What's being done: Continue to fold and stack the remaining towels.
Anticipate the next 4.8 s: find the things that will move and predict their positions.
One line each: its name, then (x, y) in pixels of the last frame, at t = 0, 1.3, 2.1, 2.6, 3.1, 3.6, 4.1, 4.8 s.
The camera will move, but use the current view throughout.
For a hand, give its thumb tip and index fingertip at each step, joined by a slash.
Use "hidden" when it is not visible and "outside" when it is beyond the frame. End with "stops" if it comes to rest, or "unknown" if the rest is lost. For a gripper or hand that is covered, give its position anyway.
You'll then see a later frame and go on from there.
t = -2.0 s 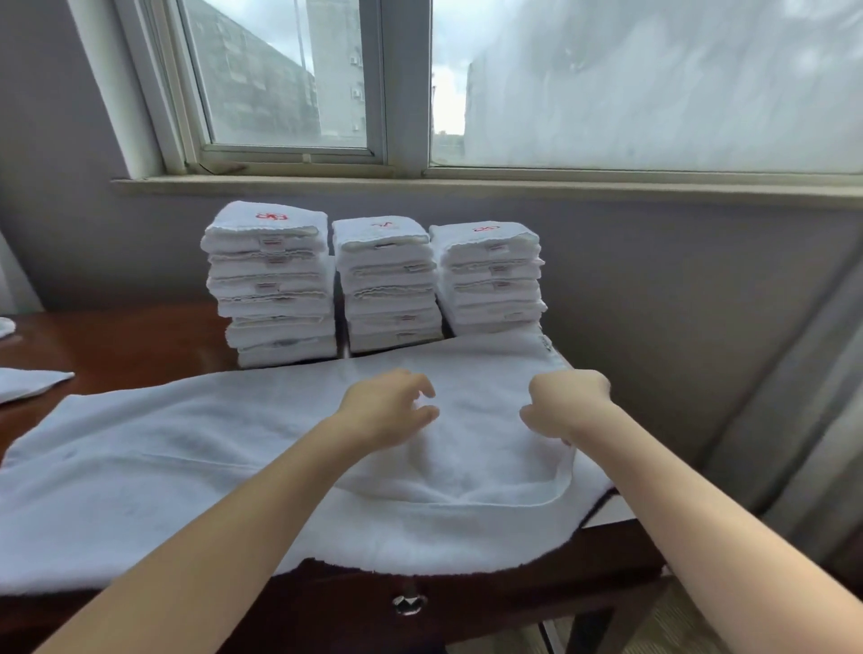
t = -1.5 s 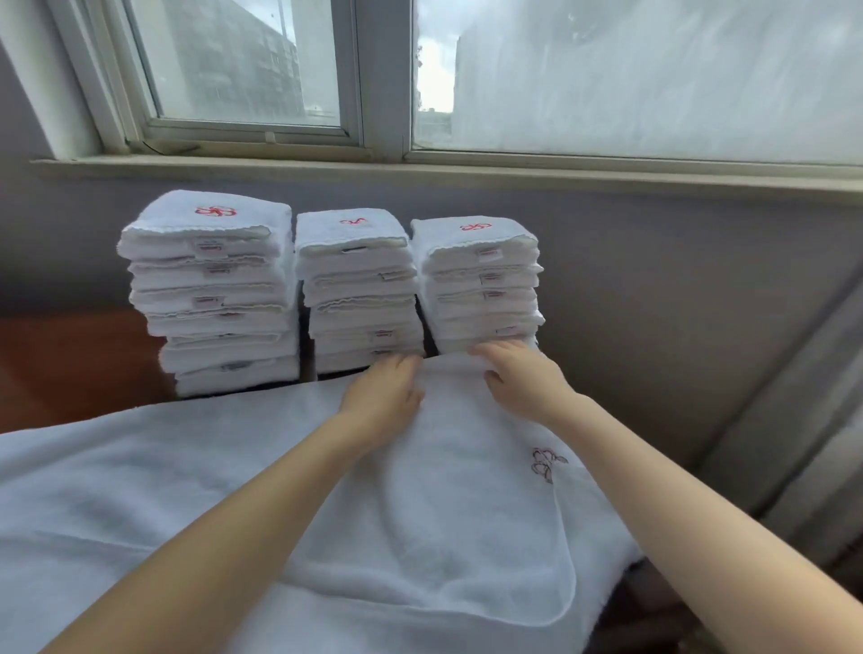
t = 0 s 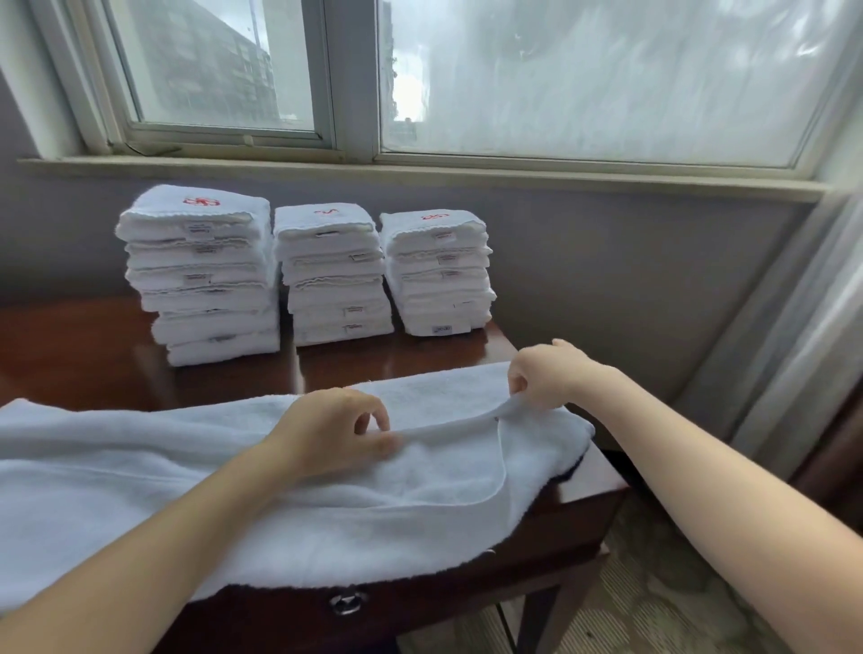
white towel with red flower logo: (276, 499) (281, 457) (344, 427) (348, 423) (295, 465) (266, 489) (275, 455) (346, 412)
left hand: (401, 432)/(380, 429) (365, 393)/(357, 366) (76, 426)/(60, 431) outside outside outside outside outside
right hand: (531, 392)/(521, 400) (437, 370)/(432, 354) (111, 414)/(107, 424) (110, 430)/(105, 443) (80, 368)/(94, 385) (71, 400)/(77, 401) outside (69, 407)/(40, 412)

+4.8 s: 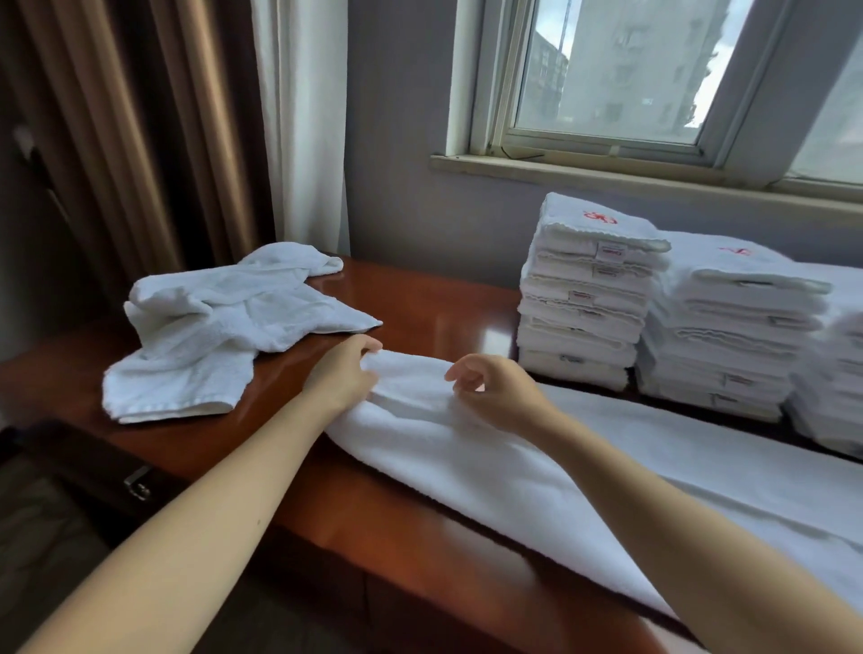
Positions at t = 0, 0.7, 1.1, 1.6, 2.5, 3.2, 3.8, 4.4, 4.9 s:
white towel with red flower logo: (661, 485) (677, 499) (698, 524) (621, 512) (565, 497) (630, 509) (699, 541) (715, 524) (661, 475)
left hand: (367, 374)/(375, 343) (467, 437)/(464, 399) (470, 459)/(490, 458) (555, 446)/(551, 445) (552, 434)/(550, 398) (426, 392)/(397, 369) (453, 488)/(441, 467) (454, 414)/(415, 447) (402, 366)/(407, 356)
right hand: (465, 386)/(446, 382) (531, 456)/(522, 440) (557, 479)/(547, 471) (659, 472)/(646, 466) (578, 435)/(569, 399) (477, 417)/(474, 390) (496, 462)/(508, 469) (505, 403)/(505, 414) (504, 382)/(499, 389)

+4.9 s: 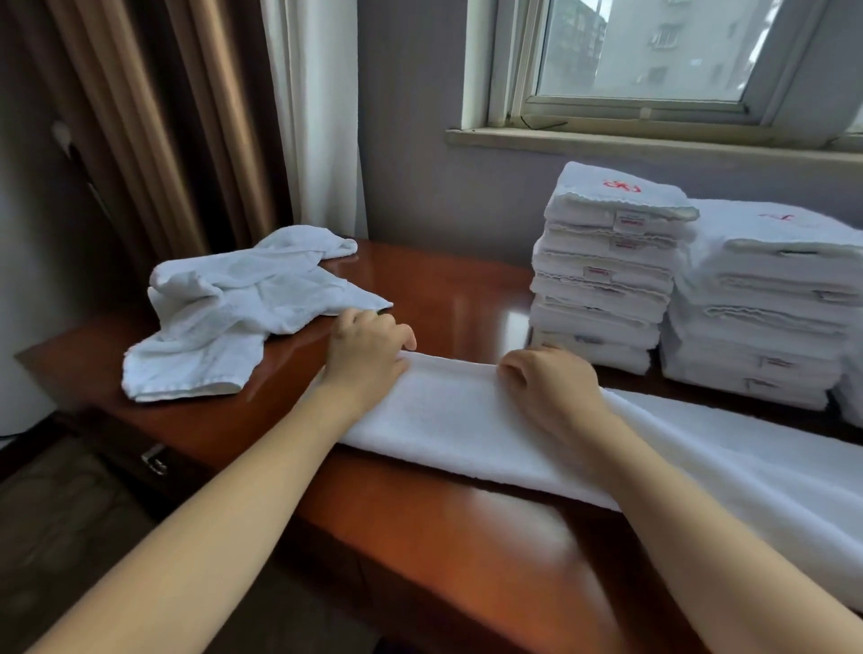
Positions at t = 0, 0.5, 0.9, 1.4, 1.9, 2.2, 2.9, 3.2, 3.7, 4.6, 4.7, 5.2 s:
white towel with red flower logo: (681, 465) (680, 456) (644, 459) (595, 465) (533, 448) (537, 437) (543, 429) (536, 441) (606, 475) (641, 481) (632, 473) (619, 467)
left hand: (407, 348)/(413, 338) (463, 379)/(456, 349) (406, 371)/(399, 342) (594, 402)/(601, 399) (707, 462)/(685, 467) (709, 437)/(689, 445) (714, 424)/(711, 424) (728, 439)/(732, 434) (564, 435)/(555, 396) (445, 407)/(438, 372) (408, 393)/(398, 360) (341, 361)/(300, 348)
right hand: (512, 364)/(508, 372) (501, 370)/(499, 373) (460, 365)/(453, 370) (640, 413)/(656, 446) outside outside (808, 479)/(810, 435) (844, 503)/(844, 452) (672, 464)/(658, 424) (499, 427)/(507, 390) (471, 418)/(480, 386) (447, 417)/(455, 379)

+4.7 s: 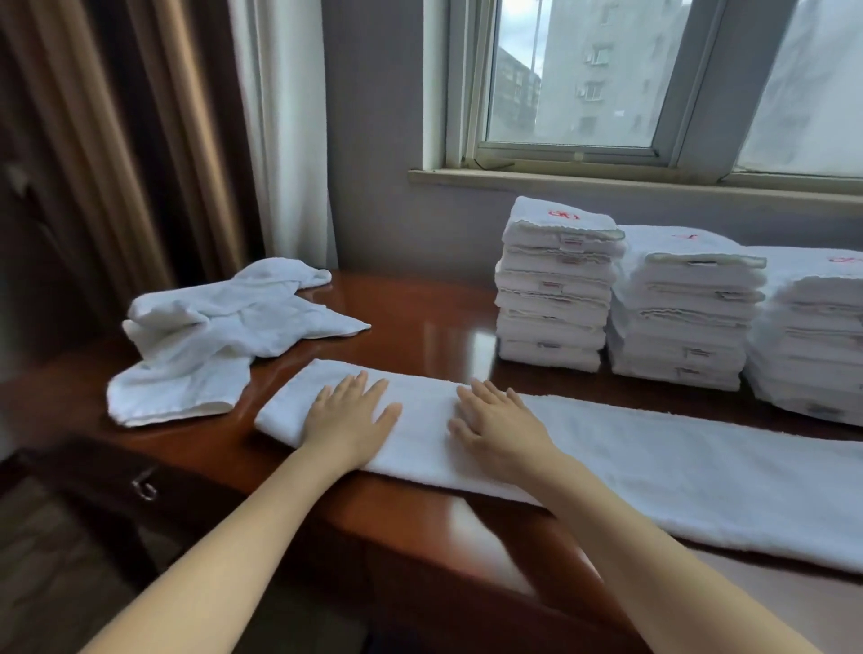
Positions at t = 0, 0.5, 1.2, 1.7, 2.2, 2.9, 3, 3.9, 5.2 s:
white towel with red flower logo: (593, 452) (583, 452) (582, 447) (617, 473) (635, 475) (651, 481) (652, 482) (602, 450) (556, 442)
left hand: (394, 401)/(381, 373) (328, 376)/(287, 368) (363, 327)/(362, 321) (571, 314)/(584, 333) (541, 400)/(541, 378) (567, 418)/(550, 381) (567, 426)/(559, 390) (469, 412)/(471, 374) (709, 474)/(708, 436)
right hand: (452, 416)/(458, 389) (431, 417)/(435, 385) (437, 407)/(440, 372) (585, 350)/(543, 363) (628, 432)/(644, 386) (627, 408)/(651, 452) (625, 412)/(644, 434) (496, 415)/(515, 381) (761, 449)/(793, 465)

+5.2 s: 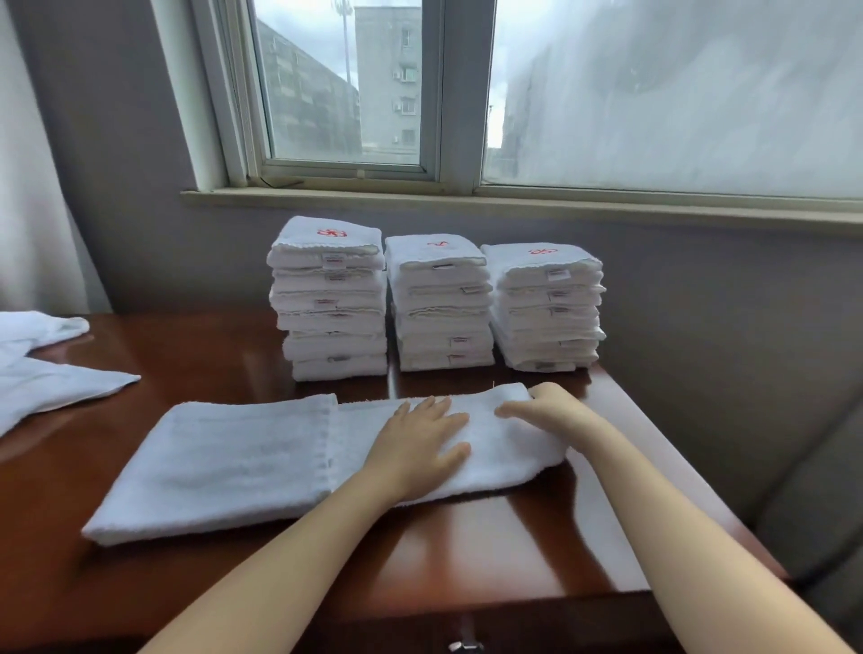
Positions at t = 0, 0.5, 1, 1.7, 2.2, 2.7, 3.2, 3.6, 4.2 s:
white towel with red flower logo: (344, 452) (352, 457) (293, 467) (284, 468) (268, 472) (278, 472) (269, 459) (305, 463) (354, 467)
left hand: (464, 442)/(466, 409) (367, 310)/(408, 340) (160, 334)/(220, 355) (174, 412)/(148, 443) (128, 419)/(141, 384) (187, 415)/(208, 402) (187, 424)/(201, 413) (218, 458)/(200, 467) (263, 534)/(285, 452)
right hand: (496, 410)/(519, 416) (377, 352)/(408, 302) (167, 386)/(212, 320) (246, 401)/(223, 374) (224, 425)/(246, 398) (243, 425)/(262, 397) (255, 462)/(252, 419) (357, 442)/(356, 410) (401, 491)/(382, 460)

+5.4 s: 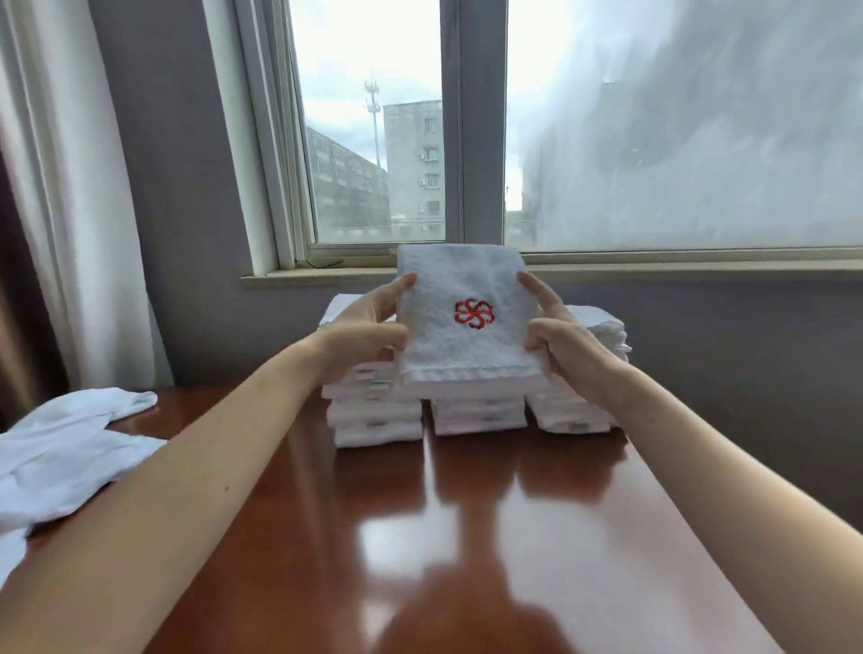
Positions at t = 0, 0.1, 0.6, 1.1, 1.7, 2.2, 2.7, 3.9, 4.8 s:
white towel with red flower logo: (465, 317) (471, 293) (465, 282) (465, 303) stops
white towel with red flower logo: (61, 445) (61, 445) (61, 445) (61, 445) (61, 445) (61, 445) (61, 445) (216, 452) (330, 520)
left hand: (399, 345)/(415, 280) (410, 315)/(421, 255) (422, 291)/(429, 250) (428, 305)/(437, 313) (293, 391)/(296, 368) (30, 516)/(44, 484) outside (154, 347)/(160, 349) (470, 455)/(465, 435)
right hand: (531, 344)/(514, 278) (528, 312)/(513, 252) (504, 286)/(495, 248) (506, 307)/(497, 313) (329, 367)/(309, 341) (94, 481)/(76, 453) (40, 499)/(23, 475) (209, 357)/(211, 368) (473, 489)/(465, 472)

